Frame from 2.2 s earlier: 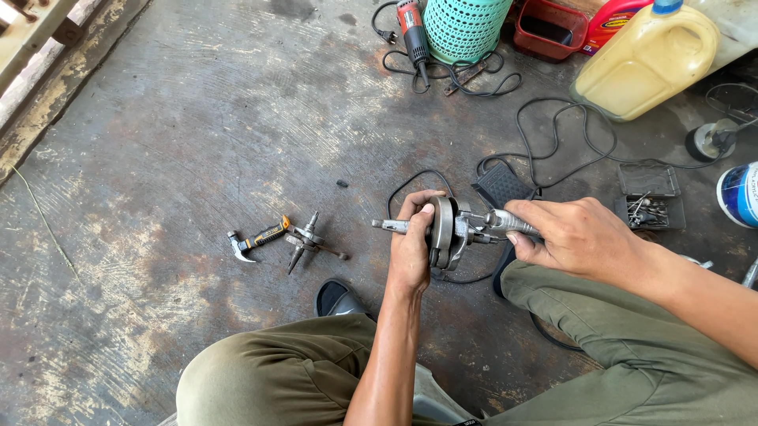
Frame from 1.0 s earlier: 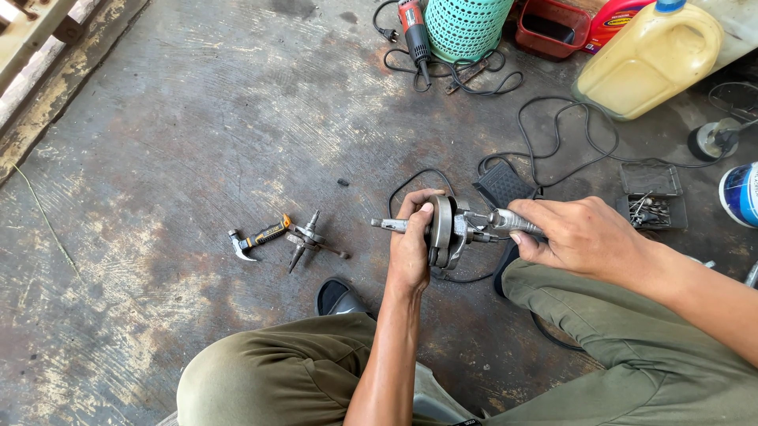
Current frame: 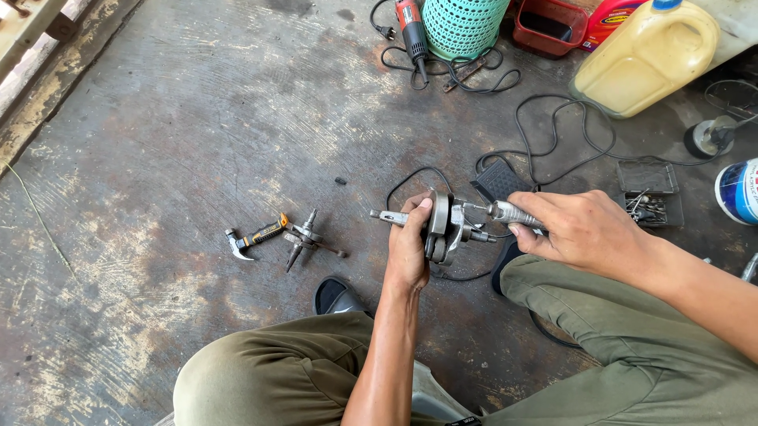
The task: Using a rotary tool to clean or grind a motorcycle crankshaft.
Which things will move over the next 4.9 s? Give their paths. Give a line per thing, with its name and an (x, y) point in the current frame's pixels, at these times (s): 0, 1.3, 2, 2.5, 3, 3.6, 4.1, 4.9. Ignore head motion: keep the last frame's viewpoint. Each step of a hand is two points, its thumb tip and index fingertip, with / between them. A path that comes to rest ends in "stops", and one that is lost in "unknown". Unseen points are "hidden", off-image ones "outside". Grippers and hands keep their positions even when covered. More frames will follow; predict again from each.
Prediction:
silver rotary tool handpiece: (514, 214) (514, 214) (514, 215) (512, 216) (512, 216) (530, 207) (517, 229) (516, 230)
right hand: (522, 227)/(515, 202) (522, 227)/(517, 202) (523, 228)/(517, 203) (520, 229)/(516, 202) (522, 230)/(514, 203) (538, 222)/(532, 193) (528, 240)/(519, 213) (523, 239)/(518, 211)

